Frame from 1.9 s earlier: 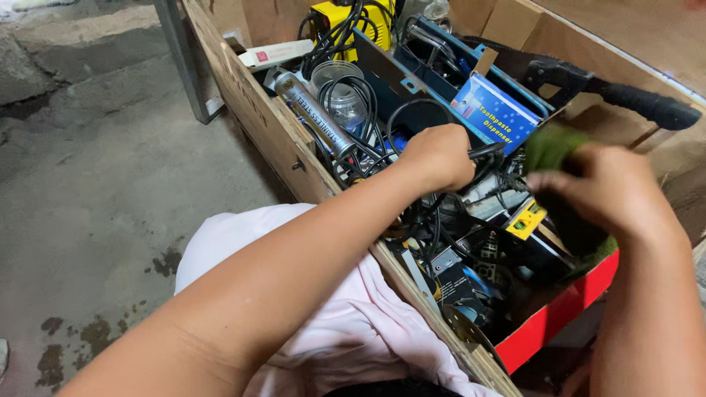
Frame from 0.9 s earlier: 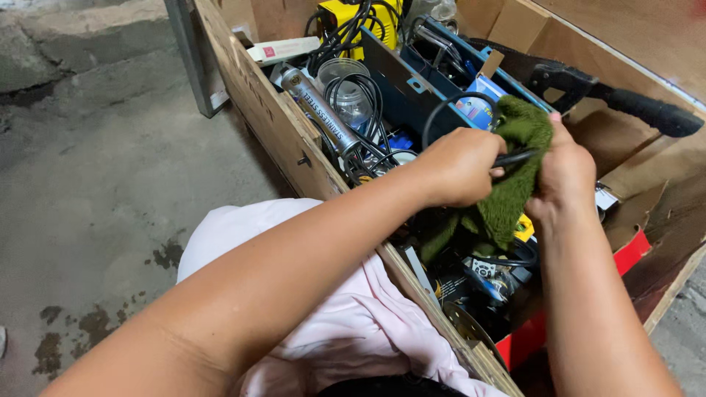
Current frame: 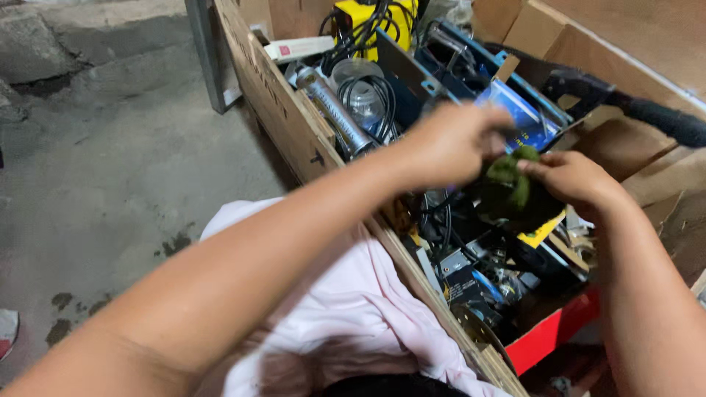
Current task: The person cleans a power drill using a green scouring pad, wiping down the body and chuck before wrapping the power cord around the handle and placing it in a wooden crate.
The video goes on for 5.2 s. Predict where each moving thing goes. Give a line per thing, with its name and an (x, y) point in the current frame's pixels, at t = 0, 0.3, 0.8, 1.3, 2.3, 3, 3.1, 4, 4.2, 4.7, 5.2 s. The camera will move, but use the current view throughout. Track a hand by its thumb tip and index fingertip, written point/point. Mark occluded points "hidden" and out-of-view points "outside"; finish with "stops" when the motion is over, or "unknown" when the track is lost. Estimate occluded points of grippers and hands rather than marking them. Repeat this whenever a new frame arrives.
green scouring pad: (514, 187) (511, 248) stops
yellow and black power drill: (413, 229) (413, 229) (413, 229) (406, 227) (478, 171) (511, 131) (520, 124) (493, 102) (487, 98) (481, 84) (443, 74)
black power cord: (496, 135) (446, 110) (456, 104) (448, 133) (450, 151) (515, 104) (520, 106) (412, 220) (408, 213) (421, 213) (457, 203)
left hand: (485, 150)/(513, 128) (458, 58)/(467, 59) (430, 60)/(433, 55) (436, 69)/(403, 73) (461, 89)/(434, 66) (517, 116)/(516, 130) (517, 116)/(513, 130) (486, 63)/(509, 106) (462, 49)/(497, 93) (454, 42)/(496, 80) (390, 25)/(457, 66)
right hand: (519, 160)/(516, 171) (447, 218)/(438, 202) (399, 237)/(400, 202) (404, 260)/(415, 212) (461, 193)/(481, 174) (505, 157)/(506, 143) (500, 163)/(508, 143) (470, 200)/(464, 157) (452, 212)/(444, 187) (439, 220)/(425, 209) (504, 169)/(490, 137)

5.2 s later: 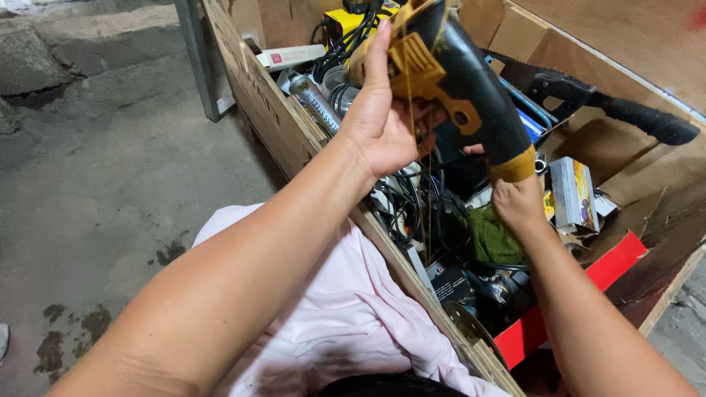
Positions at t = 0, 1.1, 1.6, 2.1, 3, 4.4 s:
yellow and black power drill: (425, 66) (415, 89) (430, 90) (418, 83) (418, 83) (434, 84)
black power cord: (447, 198) (492, 218) (436, 229) (426, 225) (411, 214) (439, 226)
left hand: (379, 25)/(444, 65) (399, 51)/(444, 97) (450, 99)/(449, 96) (430, 75)/(425, 94) (385, 43)/(437, 71) (412, 70)/(445, 94)
right hand: (491, 165)/(477, 135) (517, 210)/(459, 158) (475, 134)/(476, 108) (579, 123)/(563, 136) (516, 172)/(484, 207) (487, 245)/(460, 228)

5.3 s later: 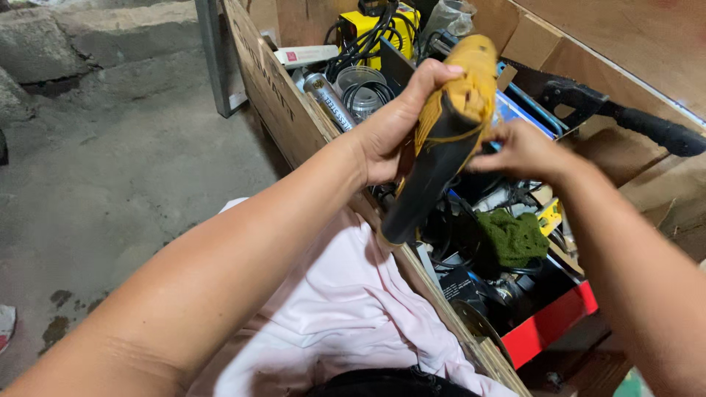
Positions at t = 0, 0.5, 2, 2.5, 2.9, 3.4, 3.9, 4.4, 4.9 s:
yellow and black power drill: (459, 105) (487, 148) (457, 172) (452, 124) (430, 100) (403, 79) (430, 92) (418, 146) (404, 135)
black power cord: (436, 226) (444, 239) (501, 138) (484, 92) (487, 94) (442, 81) (438, 110) (440, 146) (430, 133)
left hand: (449, 62)/(482, 121) (488, 106)/(496, 173) (428, 206)/(430, 127) (438, 165)/(416, 84) (429, 138)/(389, 64) (416, 112)/(375, 74) (416, 126)/(409, 104) (382, 175)/(391, 124) (395, 169)/(374, 122)
right hand: (472, 168)/(478, 161) (490, 129)/(479, 130) (487, 120)/(478, 125) (503, 94)/(518, 97) (490, 127)/(490, 126) (480, 138)/(447, 140) (421, 166)/(404, 169) (505, 109)/(498, 107) (498, 96)/(498, 99)

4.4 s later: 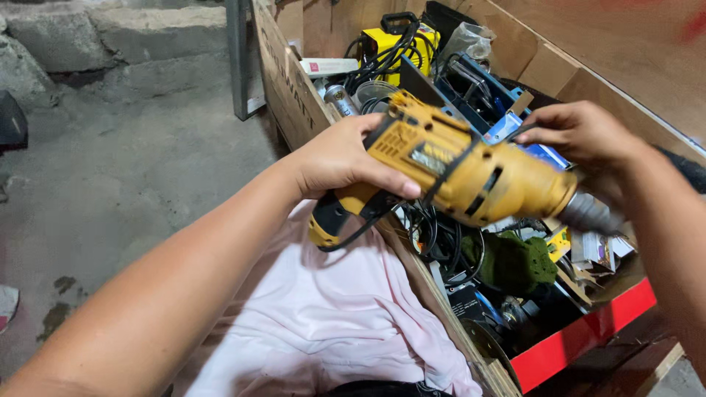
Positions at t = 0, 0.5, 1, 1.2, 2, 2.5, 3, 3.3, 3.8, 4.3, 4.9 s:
yellow and black power drill: (447, 163) (429, 151) (401, 108) (403, 97) (418, 152) (416, 125) (432, 89) (438, 75) (422, 102) (424, 188) (435, 186)
black power cord: (458, 165) (454, 152) (446, 95) (431, 98) (447, 163) (458, 127) (467, 83) (474, 65) (447, 93) (450, 201) (467, 198)
left hand: (410, 188)/(420, 139) (418, 183)/(400, 136) (406, 143)/(376, 116) (412, 122)/(389, 101) (408, 190)/(395, 138) (425, 168)/(397, 117) (432, 126)/(414, 99) (434, 114)/(424, 89) (401, 127)/(407, 114) (385, 211)/(399, 172) (414, 214)/(418, 176)
right hand: (527, 135)/(520, 133) (526, 122)/(525, 125) (504, 185)/(491, 170) (450, 200)/(425, 177) (490, 123)/(491, 133) (472, 131)/(459, 111) (468, 201)/(470, 191) (461, 221)/(450, 219) (459, 188)/(448, 183) (512, 108)/(503, 94) (509, 90)/(496, 69)

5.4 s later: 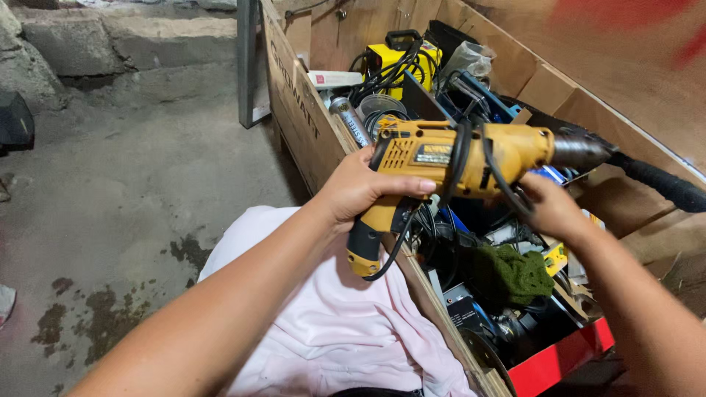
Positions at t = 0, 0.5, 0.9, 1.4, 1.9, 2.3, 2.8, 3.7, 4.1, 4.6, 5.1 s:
yellow and black power drill: (439, 160) (394, 123) (433, 156) (448, 212) (423, 155) (423, 130) (420, 123) (450, 209) (457, 208) (459, 206) (456, 171)
black power cord: (469, 160) (411, 126) (449, 155) (475, 226) (463, 154) (454, 122) (447, 111) (488, 223) (489, 222) (489, 220) (496, 175)
left hand: (425, 192)/(427, 158) (395, 148)/(392, 139) (407, 173)/(414, 162) (425, 243)/(427, 204) (426, 192)/(404, 163) (423, 165)/(407, 145) (414, 154)/(409, 141) (423, 233)/(432, 194) (437, 234)/(437, 202) (451, 230)/(442, 199) (464, 204)/(438, 167)
right hand: (503, 201)/(498, 190) (463, 262)/(445, 262) (481, 214)/(482, 209) (504, 175)/(531, 172) (478, 196)/(462, 183) (464, 211)/(447, 220) (455, 217)/(437, 219) (504, 198)/(506, 199) (505, 198)/(497, 187) (504, 179)/(509, 182) (528, 128)/(508, 136)

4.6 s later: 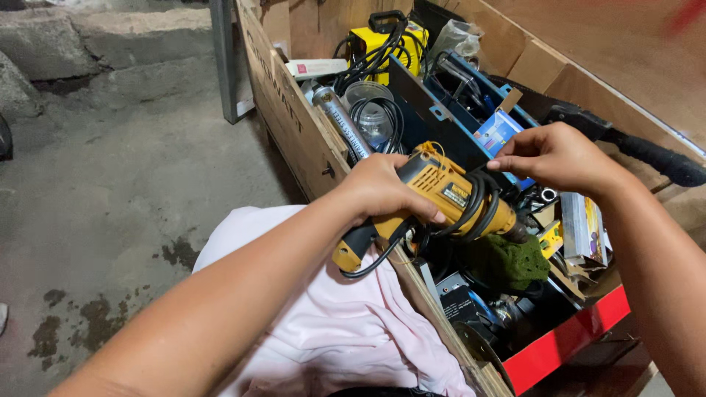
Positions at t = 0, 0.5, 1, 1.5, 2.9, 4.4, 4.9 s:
yellow and black power drill: (447, 194) (442, 158) (436, 139) (412, 114) (469, 183) (472, 165) (431, 244)
black power cord: (479, 205) (482, 160) (465, 124) (437, 96) (505, 185) (450, 130) (420, 218)
left hand: (438, 220)/(429, 188) (451, 192)/(423, 155) (450, 160)/(432, 145) (412, 132)/(414, 127) (449, 202)/(455, 177) (457, 183)/(451, 134) (391, 253)/(445, 187)
right hand: (492, 163)/(498, 166) (512, 110)/(492, 119) (463, 162)/(457, 130) (487, 218)/(476, 222) (544, 157)/(494, 118) (516, 161)/(481, 141) (462, 223)/(434, 216)

